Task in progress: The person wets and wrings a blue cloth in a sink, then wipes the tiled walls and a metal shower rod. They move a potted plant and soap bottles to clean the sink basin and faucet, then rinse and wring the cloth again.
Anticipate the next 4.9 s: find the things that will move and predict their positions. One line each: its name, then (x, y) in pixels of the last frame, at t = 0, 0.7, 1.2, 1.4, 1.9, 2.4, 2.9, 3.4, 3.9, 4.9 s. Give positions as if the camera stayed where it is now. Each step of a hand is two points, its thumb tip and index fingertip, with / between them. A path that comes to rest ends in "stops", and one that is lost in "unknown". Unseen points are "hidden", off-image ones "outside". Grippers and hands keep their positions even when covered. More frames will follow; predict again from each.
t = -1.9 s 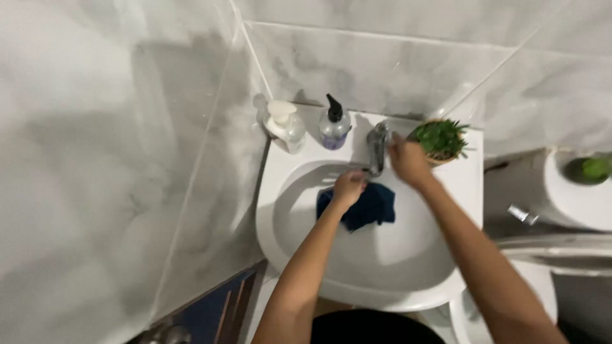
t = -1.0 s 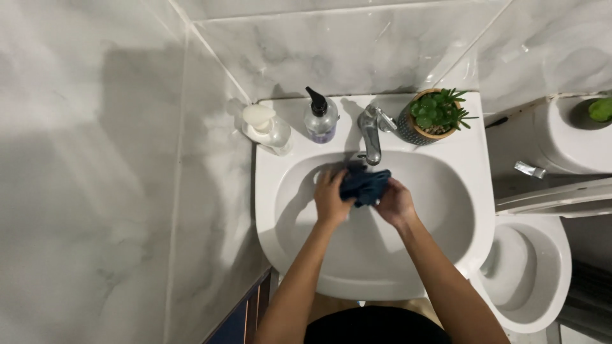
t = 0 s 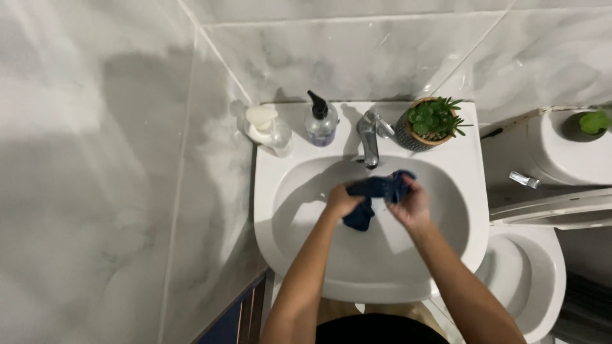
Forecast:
blue cloth: (373, 194) (357, 194) (366, 197) (363, 192) (364, 193) (335, 186) (386, 194) (359, 197) (367, 198) (356, 220)
left hand: (365, 199)/(356, 191) (348, 176)/(347, 181) (354, 180)/(354, 190) (358, 173)/(347, 184) (366, 184)/(356, 177) (378, 204)/(376, 181) (369, 203)/(349, 184) (344, 173)/(343, 173) (366, 170)/(367, 173) (361, 169)/(363, 178)
right hand: (405, 175)/(398, 176) (379, 177)/(371, 183) (361, 186)/(365, 183) (367, 182)/(371, 168) (376, 189)/(380, 188) (364, 175)/(363, 174) (423, 177)/(422, 185) (374, 174)/(367, 183) (368, 177)/(378, 174) (341, 208)/(364, 190)

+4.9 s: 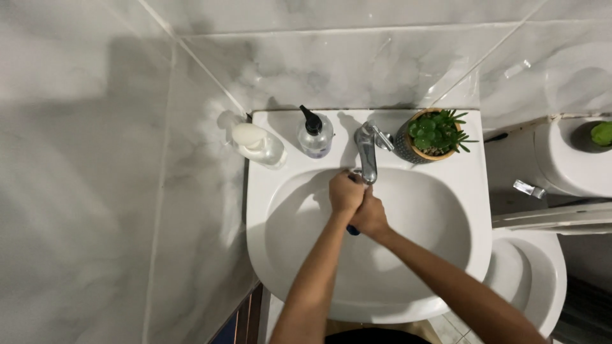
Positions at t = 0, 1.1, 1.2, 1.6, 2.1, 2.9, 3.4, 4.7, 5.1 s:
blue cloth: (353, 228) (349, 217) (356, 220) (356, 216) (356, 232) (336, 252) hidden outside outside
left hand: (358, 177)/(360, 184) (333, 188)/(336, 198) (340, 192)/(342, 201) (345, 185)/(340, 197) (354, 188)/(356, 201) (365, 207)/(362, 215) (363, 209)/(358, 217) outside outside
right hand: (337, 217)/(361, 196) (366, 138)/(375, 136) (365, 140)/(366, 142) (377, 200)/(385, 197) (334, 235)/(340, 224) (343, 222)/(357, 217) (340, 224)/(364, 222) outside outside

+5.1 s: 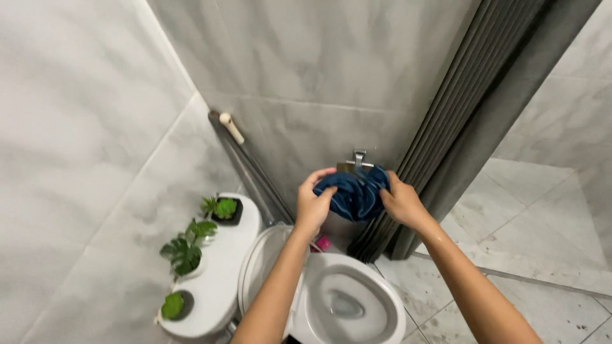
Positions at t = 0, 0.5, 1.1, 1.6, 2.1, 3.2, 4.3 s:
blue cloth: (355, 194) (318, 202) (344, 186) (341, 205) (352, 217) (342, 194) (351, 211)
left hand: (337, 189)/(336, 169) (325, 178)/(330, 151) (308, 164)/(298, 151) (312, 171)/(311, 171) (342, 207)/(350, 174) (307, 172)/(301, 166) (342, 214)/(351, 226)
right hand: (381, 191)/(381, 175) (336, 186)/(341, 178) (384, 179)/(388, 161) (375, 175)/(371, 185) (347, 216)/(348, 185) (384, 173)/(385, 179) (370, 154)/(368, 158)

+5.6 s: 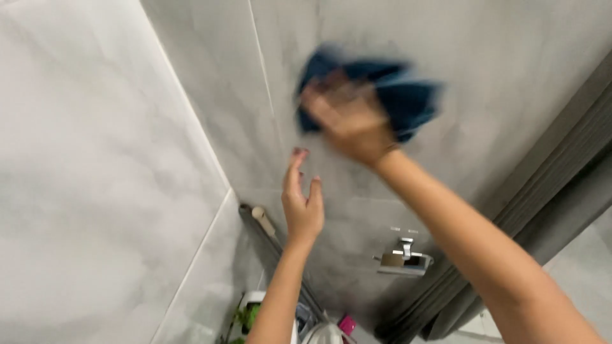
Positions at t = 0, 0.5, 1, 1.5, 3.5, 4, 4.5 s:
blue cloth: (373, 94) (551, 50) (256, 53) (403, 173) (334, 237) (407, 201) (359, 249)
left hand: (316, 182)/(304, 155) (289, 170)/(280, 129) (231, 172)/(207, 142) (283, 199)/(271, 174) (297, 271)/(288, 250) (310, 256)/(302, 235) (324, 268)/(322, 249)
right hand: (324, 111)/(307, 89) (536, 54)/(548, 10) (230, 81)/(191, 67) (397, 169)/(366, 172) (334, 229)/(314, 235) (393, 218)/(374, 216) (359, 262)/(353, 264)

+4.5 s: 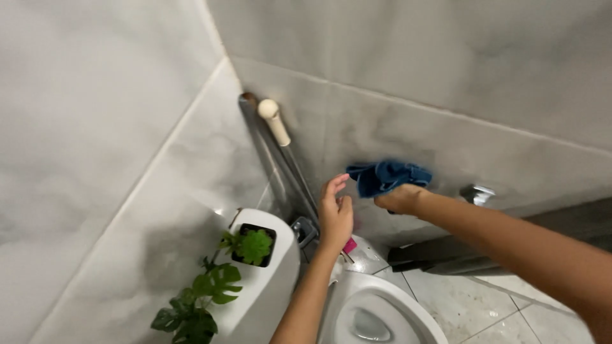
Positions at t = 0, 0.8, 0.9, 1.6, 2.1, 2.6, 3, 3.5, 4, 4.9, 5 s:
blue cloth: (388, 178) (530, 219) (526, 217) (492, 232) (427, 256) (547, 290) (401, 213) (417, 188) (395, 188) (484, 197) (471, 196)
chrome toilet paper holder cover: (469, 220) (469, 220) (469, 220) (469, 220) (467, 228) (462, 225) (471, 223) (471, 223) (471, 223) (461, 221) (449, 221)
left hand: (348, 199)/(350, 175) (417, 213)/(418, 204) (412, 218)/(414, 207) (384, 236)/(388, 217) (441, 237)/(434, 230) (437, 230)/(432, 218) (414, 232)/(378, 208) (414, 211)/(423, 207) (396, 206)/(401, 199) (435, 219)/(429, 203) (427, 217)/(425, 204)
right hand: (384, 193)/(376, 193) (516, 210)/(482, 204) (503, 214)/(489, 206) (477, 222)/(511, 228) (442, 234)/(440, 228) (554, 300)/(564, 303) (411, 240)/(409, 197) (477, 234)/(471, 225) (517, 243)/(513, 233) (479, 221)/(479, 200) (461, 215)/(453, 200)

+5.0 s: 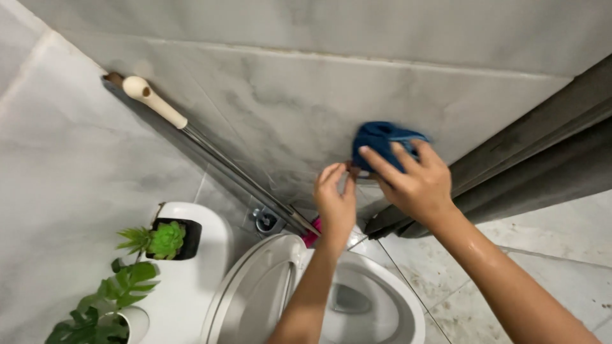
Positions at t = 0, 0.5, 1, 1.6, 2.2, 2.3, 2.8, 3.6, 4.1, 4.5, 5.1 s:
blue cloth: (387, 145) (445, 154) (435, 175) (422, 177) (381, 177) (361, 186) (159, 89) hidden outside outside outside
chrome toilet paper holder cover: (363, 175) (385, 171) (376, 176) (370, 176) (354, 181) (354, 181) (354, 181) hidden hidden hidden hidden
left hand: (355, 176)/(350, 163) (356, 166)/(355, 160) (358, 163)/(353, 160) (357, 162)/(352, 159) (343, 157)/(344, 148) (317, 158)/(322, 145) outside outside unknown
right hand: (383, 168)/(367, 152) (435, 174)/(422, 156) (432, 199)/(416, 201) (410, 206)/(397, 207) (371, 207)/(360, 203) (360, 194)/(351, 179) (159, 57)/(187, 23) unknown

